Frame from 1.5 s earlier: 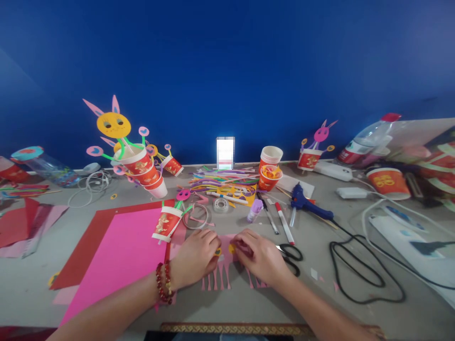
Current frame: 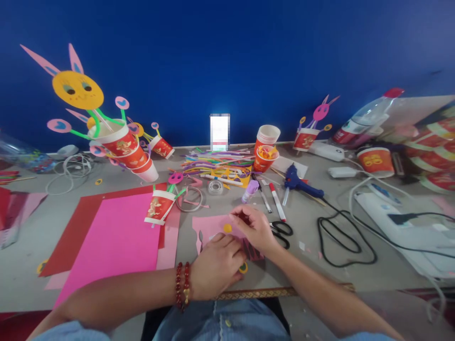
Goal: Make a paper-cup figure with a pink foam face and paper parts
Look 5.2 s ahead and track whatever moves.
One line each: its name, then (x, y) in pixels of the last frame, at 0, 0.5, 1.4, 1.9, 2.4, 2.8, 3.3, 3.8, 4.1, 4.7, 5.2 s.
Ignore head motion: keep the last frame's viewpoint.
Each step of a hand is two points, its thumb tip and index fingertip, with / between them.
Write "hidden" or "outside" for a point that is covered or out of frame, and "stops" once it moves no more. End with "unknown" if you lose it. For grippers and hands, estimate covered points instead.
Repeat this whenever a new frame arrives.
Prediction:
small yellow paper circle: (243, 268) (236, 259) (221, 239) (216, 224) (216, 228) stops
thin white tape roll: (190, 199) (190, 199) (190, 199) (190, 199) (190, 199) (190, 199) (192, 200) (207, 200) (213, 215) (221, 212) (226, 208)
small pink paper scrap: (196, 184) (196, 184) (196, 184) (196, 184) (196, 184) (196, 184) (196, 184) (199, 199) (211, 203) (215, 201) (204, 210)
left hand: (246, 277)/(246, 262) (244, 271)/(242, 274) (217, 246)/(224, 235) (216, 231)/(217, 224) (217, 231)/(216, 227) (218, 232)/(216, 227) (193, 209)/(196, 211) (204, 214)/(209, 214) (220, 232)/(222, 230) (195, 202)/(198, 185) (205, 207)/(212, 198)
right hand: (233, 215)/(232, 219) (232, 218)/(231, 222) (224, 236)/(231, 237) (232, 219)/(234, 227) (232, 218)/(235, 228) (229, 222)/(233, 231) (229, 222)/(232, 232) (232, 226)/(225, 220) (233, 229)/(222, 215) (233, 226)/(228, 222) (235, 221)/(228, 223)

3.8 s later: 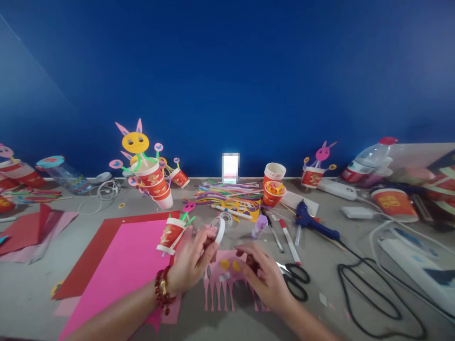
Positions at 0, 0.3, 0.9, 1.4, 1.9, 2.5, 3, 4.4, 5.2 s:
thin white tape roll: (217, 232) (222, 248) (229, 246) (235, 242) (260, 239) (237, 241) (233, 252) (221, 241) (224, 244)
small pink paper scrap: (209, 230) (220, 235) (224, 234) (213, 242) (207, 224) hidden hidden hidden hidden
left hand: (214, 246)/(218, 247) (228, 268)/(231, 266) (206, 233)/(210, 216) (215, 239)/(222, 230) (207, 209)/(216, 208) (225, 222)/(233, 229) (220, 238)/(226, 232) (228, 259)/(228, 262) (230, 261)/(230, 261)
right hand: (241, 262)/(234, 255) (242, 266)/(231, 250) (242, 262)/(237, 257) (243, 257)/(237, 259) (260, 259)/(252, 255) (249, 255)/(241, 259) (242, 267)/(239, 271) (242, 263)/(238, 253) (242, 262)/(243, 258)

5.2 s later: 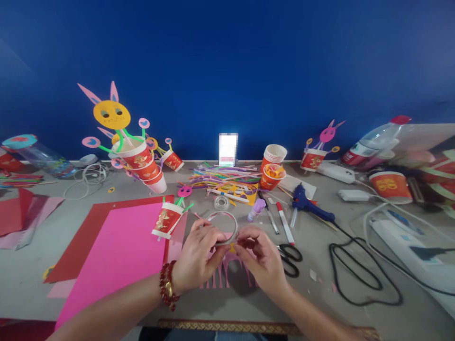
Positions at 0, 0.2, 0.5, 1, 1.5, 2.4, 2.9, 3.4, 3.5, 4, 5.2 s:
thin white tape roll: (220, 228) (221, 228) (220, 230) (220, 230) (221, 233) (217, 212) stops
left hand: (227, 244)/(226, 245) (225, 247)/(227, 245) (220, 246)/(226, 248) (219, 246)/(223, 251) (219, 248)/(218, 254) (218, 224)/(219, 228) (222, 256)/(229, 254) (222, 263)/(233, 254) (222, 263)/(233, 253) (223, 264)/(234, 253) (223, 264)/(234, 249)
right hand: (238, 245)/(239, 241) (238, 245)/(237, 244) (237, 245)/(237, 248) (237, 247)/(237, 252) (237, 248)/(237, 256) (242, 234)/(242, 236) (240, 244)/(237, 248) (238, 244)/(235, 248) (238, 244)/(235, 248) (237, 244)/(235, 248) (241, 257)/(234, 253)

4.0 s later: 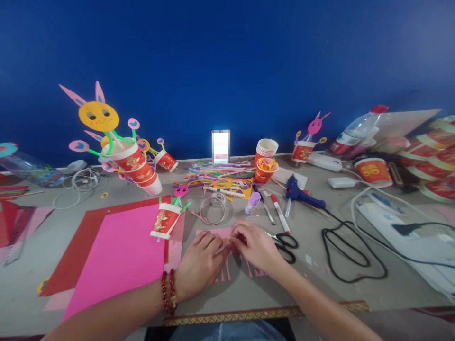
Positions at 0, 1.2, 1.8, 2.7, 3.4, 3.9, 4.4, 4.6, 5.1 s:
thin white tape roll: (213, 210) (213, 210) (213, 210) (209, 212) (213, 218) (214, 221) (212, 213) stops
left hand: (223, 258)/(233, 246) (224, 258)/(233, 243) (215, 238)/(220, 234) (212, 228)/(216, 230) (214, 231)/(216, 237) (212, 233)/(216, 238) (210, 222)/(213, 225) (212, 225)/(217, 219) (210, 257)/(220, 247)
right hand: (236, 238)/(234, 241) (241, 249)/(234, 246) (239, 248)/(232, 246) (226, 226)/(222, 223) (227, 230)/(228, 237) (228, 232)/(227, 238) (230, 228)/(231, 231) (227, 235)/(227, 238) (227, 238)/(224, 242)

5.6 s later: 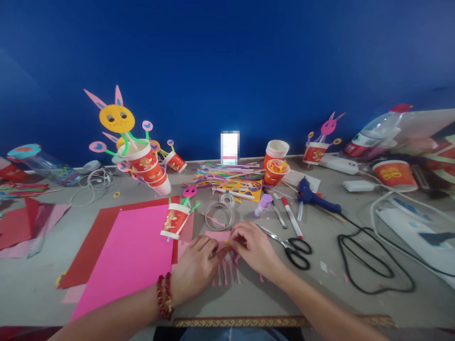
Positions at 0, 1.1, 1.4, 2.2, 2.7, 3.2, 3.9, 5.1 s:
left hand: (219, 259)/(230, 248) (220, 259)/(230, 248) (221, 261)/(230, 249) (227, 248)/(227, 249) (229, 237)/(228, 245) stops

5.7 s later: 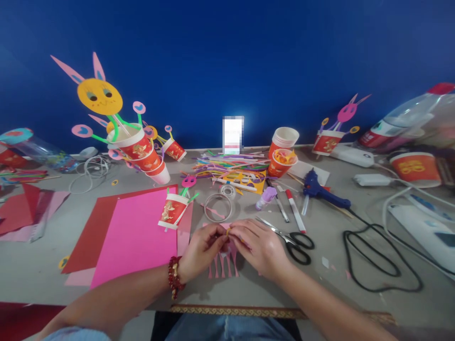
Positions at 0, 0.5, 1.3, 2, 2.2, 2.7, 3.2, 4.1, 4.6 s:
small yellow paper circle: (228, 232) (228, 231) (229, 233) (229, 234) (230, 235) (230, 234) (230, 234) (230, 238) (228, 245)
left hand: (228, 235)/(228, 242) (228, 235)/(227, 242) (229, 236)/(228, 244) (229, 236)/(228, 244) (230, 236)/(227, 244) (228, 233)/(226, 241) (228, 233)/(226, 240) (229, 236)/(228, 244) (228, 244)/(228, 250)
right hand: (235, 235)/(229, 236) (235, 235)/(229, 235) (236, 235)/(229, 236) (237, 237)/(231, 238) (238, 236)/(233, 240) (248, 224)/(238, 220) (235, 228)/(234, 235) (234, 235)/(229, 232) (232, 240)/(231, 243)

